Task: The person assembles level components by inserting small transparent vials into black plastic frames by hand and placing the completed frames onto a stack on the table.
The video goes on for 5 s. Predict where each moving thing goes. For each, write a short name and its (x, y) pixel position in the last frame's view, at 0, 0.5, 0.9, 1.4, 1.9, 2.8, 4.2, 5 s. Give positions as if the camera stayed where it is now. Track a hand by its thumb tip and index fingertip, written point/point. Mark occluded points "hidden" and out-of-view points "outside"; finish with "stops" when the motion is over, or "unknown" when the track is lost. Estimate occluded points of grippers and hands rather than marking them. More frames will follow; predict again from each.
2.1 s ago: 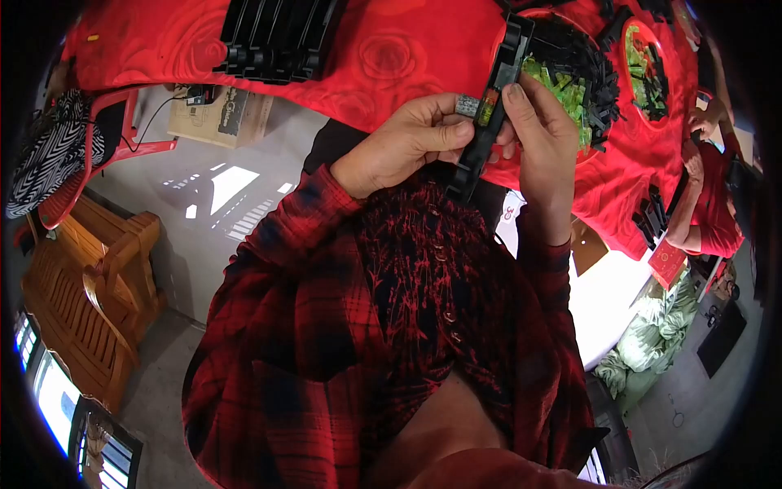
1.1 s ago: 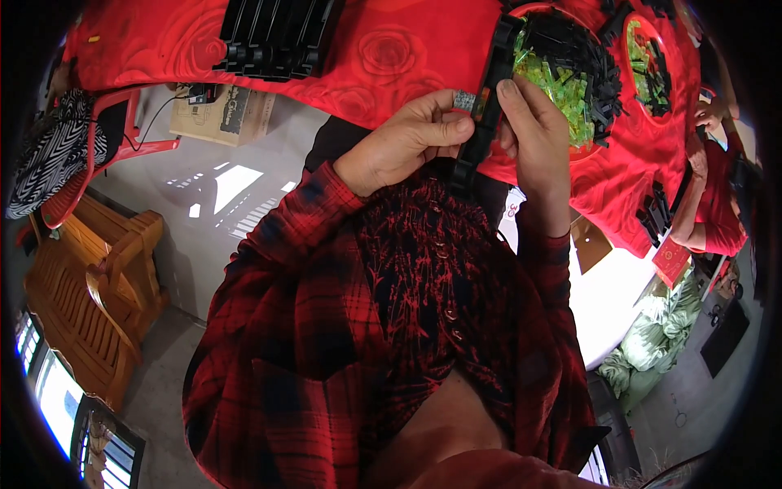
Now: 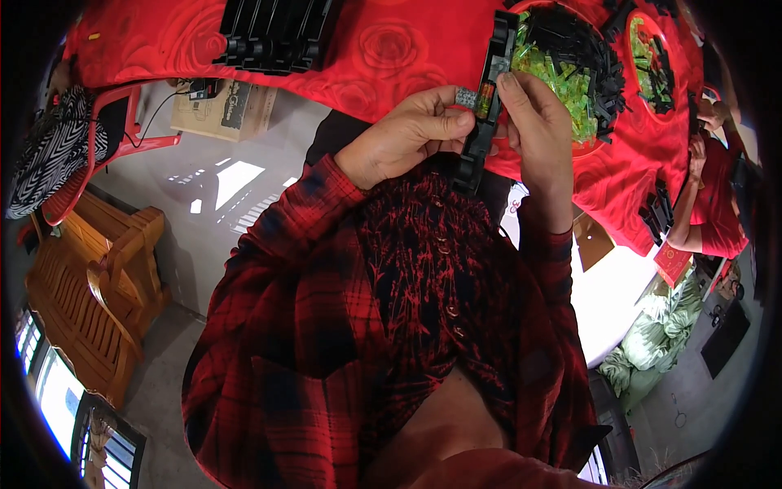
black plastic level frame: (486, 103) (481, 89) (494, 89) (477, 90) (470, 94) (439, 76) (437, 50) (504, 79)
red bowl of green vials and black clips: (560, 77) (560, 77) (560, 77) (560, 77) (560, 77) (560, 77) (559, 77) (574, 90)
left hand: (473, 114)/(486, 104) (479, 124)/(483, 84) (457, 65)/(453, 66) (434, 15)/(494, 48) (429, 16)/(492, 52) (447, 0)/(463, 29) outside/(456, 9) (528, 13)/(529, 34)
right hand: (504, 77)/(494, 81) (487, 91)/(494, 68) (489, 97)/(487, 89) (474, 105)/(478, 101) (464, 104)/(468, 100) (598, 166)/(599, 158) (554, 142)/(557, 153) (588, 158)/(584, 156)

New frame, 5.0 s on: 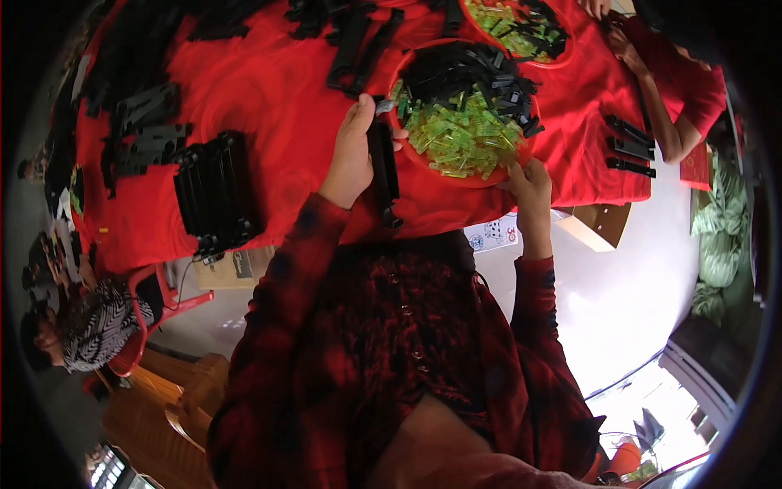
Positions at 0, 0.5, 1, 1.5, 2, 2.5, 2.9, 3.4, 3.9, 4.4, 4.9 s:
black plastic level frame: (382, 161) (363, 174) (331, 177) (339, 190) (348, 194) (342, 193) (357, 192) (338, 176) (340, 173) (348, 170) (350, 172)
left hand: (358, 96)/(380, 106) (315, 124)/(356, 121) (288, 152)/(331, 136) (294, 148)/(339, 132) (305, 147)/(348, 132) (292, 150)/(346, 133) (309, 151)/(356, 141) (305, 153)/(347, 140) (316, 150)/(341, 136) (326, 146)/(353, 135) (326, 148)/(357, 137)
right hand: (513, 161)/(510, 162) (427, 202)/(430, 186) (351, 233)/(356, 211) (345, 212)/(352, 208) (351, 213)/(354, 206) (352, 224)/(354, 210) (359, 212)/(361, 201) (352, 207)/(357, 199) (351, 131)/(341, 117) (462, 106)/(461, 92) (422, 45)/(421, 39)

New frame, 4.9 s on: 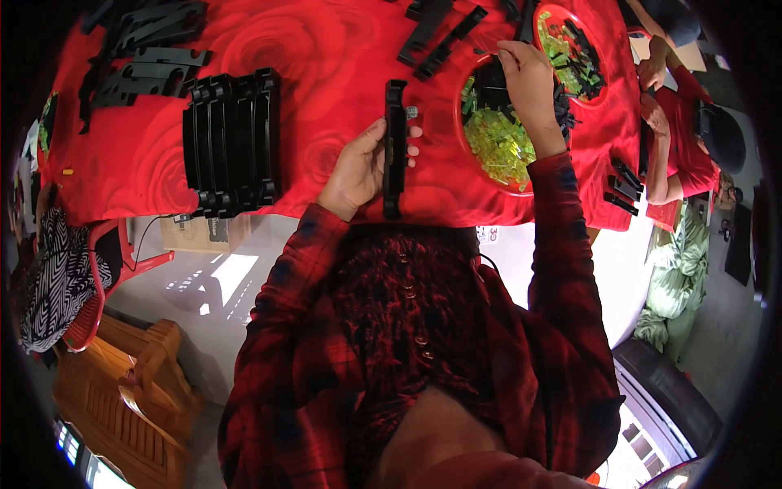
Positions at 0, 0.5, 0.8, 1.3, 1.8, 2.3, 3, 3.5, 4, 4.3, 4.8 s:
left hand: (378, 118)/(409, 116) (385, 122)/(416, 119) (386, 120)/(417, 118) (386, 122)/(415, 120) (388, 122)/(415, 120) (389, 124)/(418, 122) (390, 125)/(418, 125) (392, 128)/(421, 124) (394, 123)/(422, 119) stops
right hand: (499, 51)/(500, 45) (473, 57)/(484, 43) (485, 54)/(490, 43) (486, 54)/(499, 42) (488, 46)/(502, 47) (486, 58)/(507, 53) (486, 30)/(504, 46) (493, 49)/(521, 57) (498, 67)/(517, 55) (485, 37)/(497, 45) (488, 48)/(498, 40)

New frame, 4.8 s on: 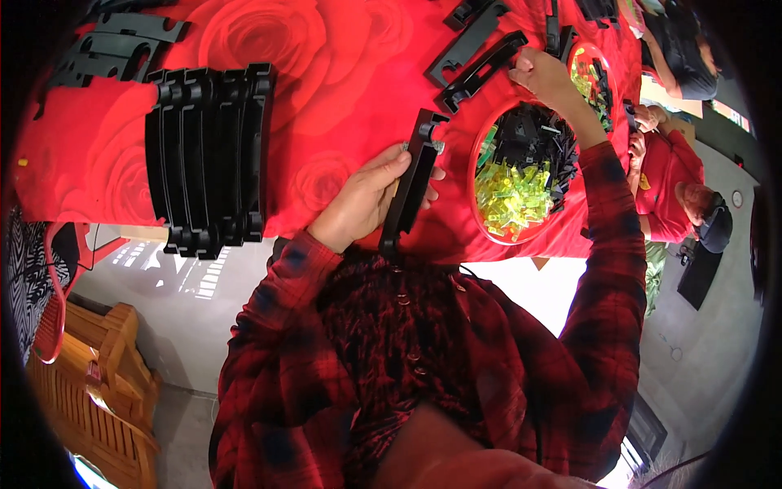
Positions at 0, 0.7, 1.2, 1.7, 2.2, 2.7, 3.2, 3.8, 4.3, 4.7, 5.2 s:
black plastic level frame: (412, 183) (391, 232) (382, 297) (379, 300) (376, 304) (380, 294) (385, 293) (384, 300) (384, 296) (392, 289) (393, 274)
small black plastic clip: (513, 64) (456, 241) (413, 297) (417, 295) (420, 288) (413, 313) (387, 315) (385, 309) (384, 306) (393, 286) (392, 272)
left hand: (401, 151)/(431, 154) (381, 197)/(414, 205) (401, 288)/(412, 273) (404, 309)/(398, 279) (380, 285)/(403, 289) (365, 264)/(407, 276) (373, 269)/(400, 278) (378, 269)/(401, 279) (378, 262)/(398, 264) (397, 288)/(411, 279) (389, 278)/(391, 261)
right hand: (510, 74)/(522, 67) (466, 233)/(454, 216) (429, 295)/(423, 287) (436, 296)/(434, 277) (439, 285)/(429, 274) (433, 303)/(428, 299) (403, 304)/(401, 303) (397, 298)/(397, 293) (395, 292)/(397, 290) (404, 279)/(406, 275) (403, 277)/(398, 268)

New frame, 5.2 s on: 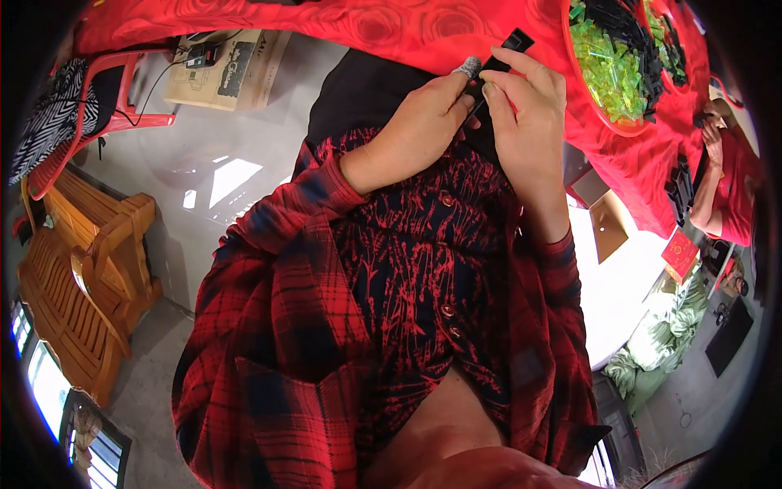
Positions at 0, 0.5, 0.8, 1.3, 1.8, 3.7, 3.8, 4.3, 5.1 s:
black plastic level frame: (480, 92) (479, 88) (485, 86) (490, 91) (496, 96) (481, 22) (492, 41) (507, 60) (515, 70)
small black plastic clip: (479, 89) (482, 84) (486, 84) (491, 88) (505, 90) hidden hidden hidden hidden
left hand: (472, 100)/(476, 88) (472, 99)/(478, 83) (476, 100)/(486, 82) (488, 101)/(492, 89) (488, 101)/(492, 101) (478, 34)/(482, 40) (488, 54)/(477, 57) (502, 69)/(484, 77) (505, 77)/(494, 77)
right hand: (495, 87)/(489, 74) (530, 92)/(526, 71) (532, 96)/(542, 69) (515, 85)/(535, 52) (506, 104)/(546, 69) (496, 124)/(514, 94) (548, 93)/(566, 61) (606, 2)/outside (613, 22)/outside

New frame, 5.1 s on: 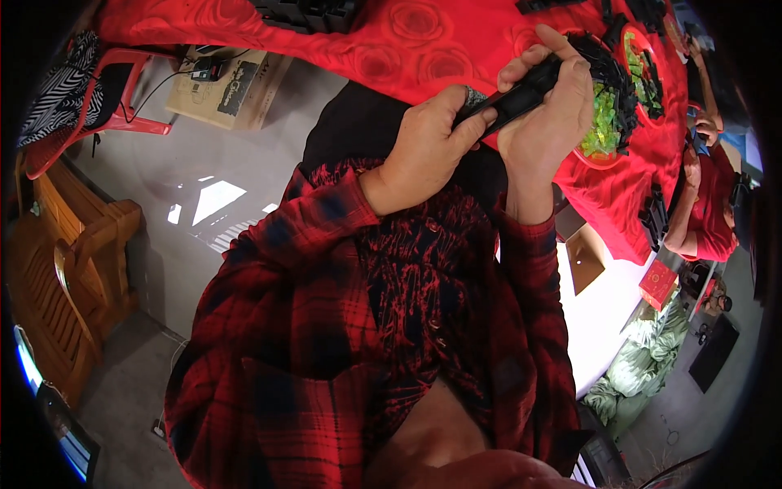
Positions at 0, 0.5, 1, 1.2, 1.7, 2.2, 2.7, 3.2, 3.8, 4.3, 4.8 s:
black plastic level frame: (497, 110) (495, 113) (502, 111) (501, 112) (501, 115) (505, 113) (499, 112) (466, 55) (470, 66) (462, 75) (463, 77)
green transparent vial: hidden hidden hidden hidden hidden hidden hidden hidden hidden (526, 59) (505, 54)
left hand: (488, 116)/(478, 116) (491, 120)/(478, 125) (497, 114)/(481, 129) (495, 115)/(477, 131) (498, 121)/(480, 135) (498, 121)/(500, 129) (488, 92)/(502, 116) (459, 65)/(449, 54) (463, 80)/(448, 54) (462, 100)/(444, 68) (462, 99)/(450, 69)
right hand: (585, 64)/(540, 31) (581, 64)/(544, 44) (587, 70)/(552, 43) (586, 74)/(551, 47) (586, 77)/(550, 52) (599, 74)/(564, 45) (580, 59)/(540, 39) (597, 94)/(598, 87) (575, 99)/(585, 95) (545, 71)/(546, 60) (511, 55)/(510, 47)

